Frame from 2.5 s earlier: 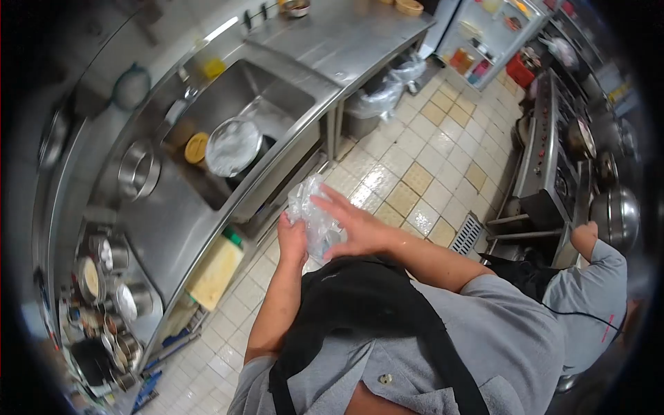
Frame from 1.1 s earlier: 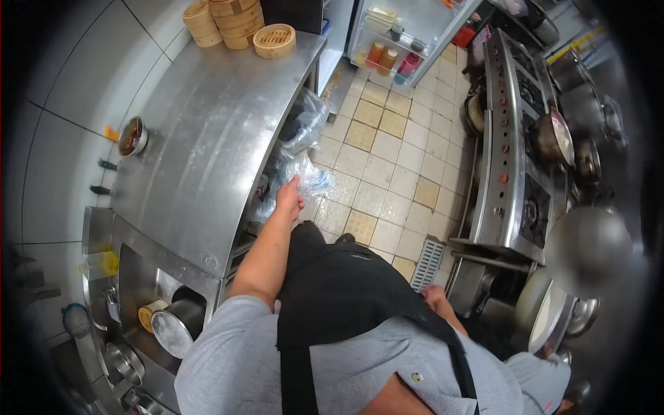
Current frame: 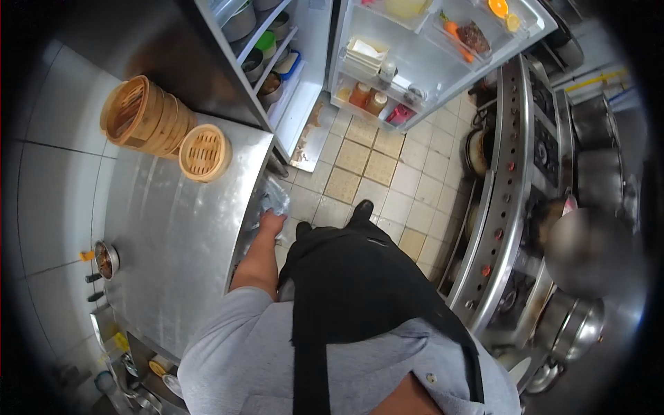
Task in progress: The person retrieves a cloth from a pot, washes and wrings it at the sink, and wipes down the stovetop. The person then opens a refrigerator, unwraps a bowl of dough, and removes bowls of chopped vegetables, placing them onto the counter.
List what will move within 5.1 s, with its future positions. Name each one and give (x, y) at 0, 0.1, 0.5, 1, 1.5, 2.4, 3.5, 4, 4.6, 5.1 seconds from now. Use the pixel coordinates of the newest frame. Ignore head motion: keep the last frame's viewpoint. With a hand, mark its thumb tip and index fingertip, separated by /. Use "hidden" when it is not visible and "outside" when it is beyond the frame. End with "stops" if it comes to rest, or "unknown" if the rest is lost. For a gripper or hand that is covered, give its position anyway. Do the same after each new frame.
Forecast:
steel bowl of leafy greens: (238, 21) (238, 21) (238, 21) (238, 21) (241, 18) (246, 14) (260, 185) (153, 226) stops
steel bowl of chopped cabbage: hidden outside outside outside outside outside outside outside (267, 2) (290, 38)
left hand: (285, 214)/(268, 207) (288, 209)/(271, 206) (295, 227)/(291, 221) (294, 141)/(283, 138) outside (247, 14)/(216, 20) (292, 208)/(280, 219) (203, 265)/(195, 277) (260, 208)/(247, 217) (299, 144)/(266, 140)
right hand: (413, 290)/(412, 289) (422, 273)/(421, 272) (445, 145)/(447, 152) (418, 167)/(415, 168) (409, 118)/(411, 122) (431, 126)/(430, 129) (385, 119)/(387, 121) (298, 34)/(295, 27) outside (324, 51)/(323, 39)

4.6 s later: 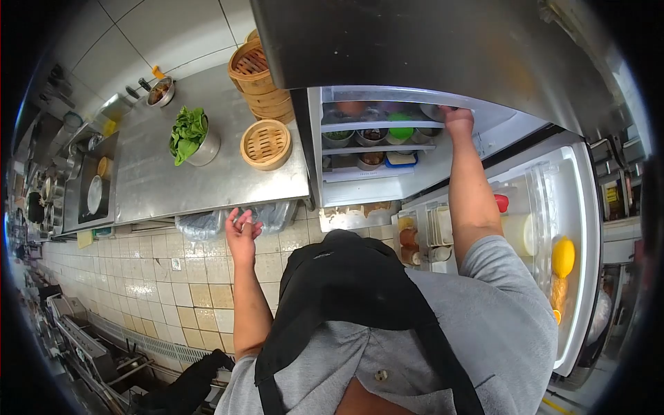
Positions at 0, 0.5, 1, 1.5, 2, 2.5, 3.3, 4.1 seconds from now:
steel bowl of chopped cabbage: (438, 110) (396, 163) (299, 205) (208, 197) (191, 188) (191, 185) (188, 180) (188, 180)
steel bowl of shredded carrots: (351, 108) (351, 108) hidden hidden hidden (374, 107) (272, 218) (227, 185)
left hand: (248, 218)/(237, 209) (303, 229)/(293, 199) (294, 240)/(281, 233) (226, 220)/(214, 221) (210, 216)/(184, 211) (209, 208)/(183, 204) (278, 253)/(262, 241) (244, 209)/(229, 210)
right hand: (439, 104)/(452, 99) (402, 200)/(413, 193) (342, 225)/(341, 208) (374, 100)/(385, 85) (360, 78)/(363, 70) (386, 123)/(393, 114) (309, 239)/(308, 225) (401, 69)/(403, 60)

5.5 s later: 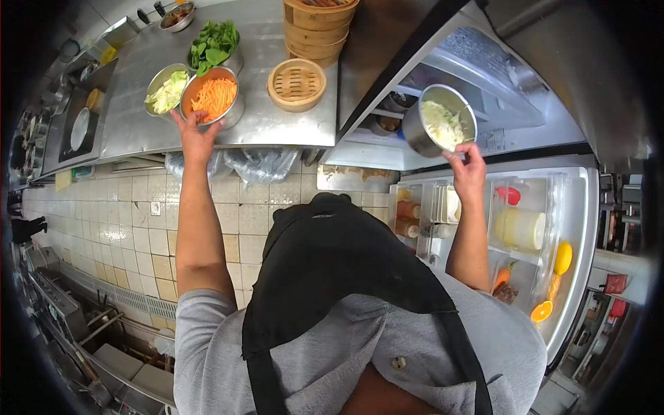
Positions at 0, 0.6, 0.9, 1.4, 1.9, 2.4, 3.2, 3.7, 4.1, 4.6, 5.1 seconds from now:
steel bowl of pale sliced vegetables: (441, 121) (288, 144) (257, 114) stops
steel bowl of broccoli: hidden hidden hidden hidden hidden (463, 101) (357, 197) (349, 231) (298, 250) (185, 264) (138, 240)
refrigerator door: (514, 239) (514, 239) (514, 239) (514, 239) (514, 239) (514, 239) (514, 239) (514, 239) (514, 239) (514, 239) (457, 281)
left hand: (222, 121)/(205, 111) (288, 190)/(250, 138) (270, 147)/(237, 120) (265, 155)/(222, 143) (267, 222)/(234, 220) (279, 194)/(254, 178) (330, 232)/(325, 207) (333, 262)/(319, 249) (295, 281)/(276, 275) (194, 292)/(176, 287) (149, 267)/(134, 266)
right hand: (446, 154)/(455, 152) (314, 170)/(315, 156) (320, 148)/(314, 130) (463, 71)/(465, 70) (465, 72)/(469, 71) (475, 104)/(482, 106) (366, 233)/(384, 227) (383, 261)/(395, 249) (455, 310)/(448, 306) (480, 342)/(476, 318) (467, 364)/(467, 335)

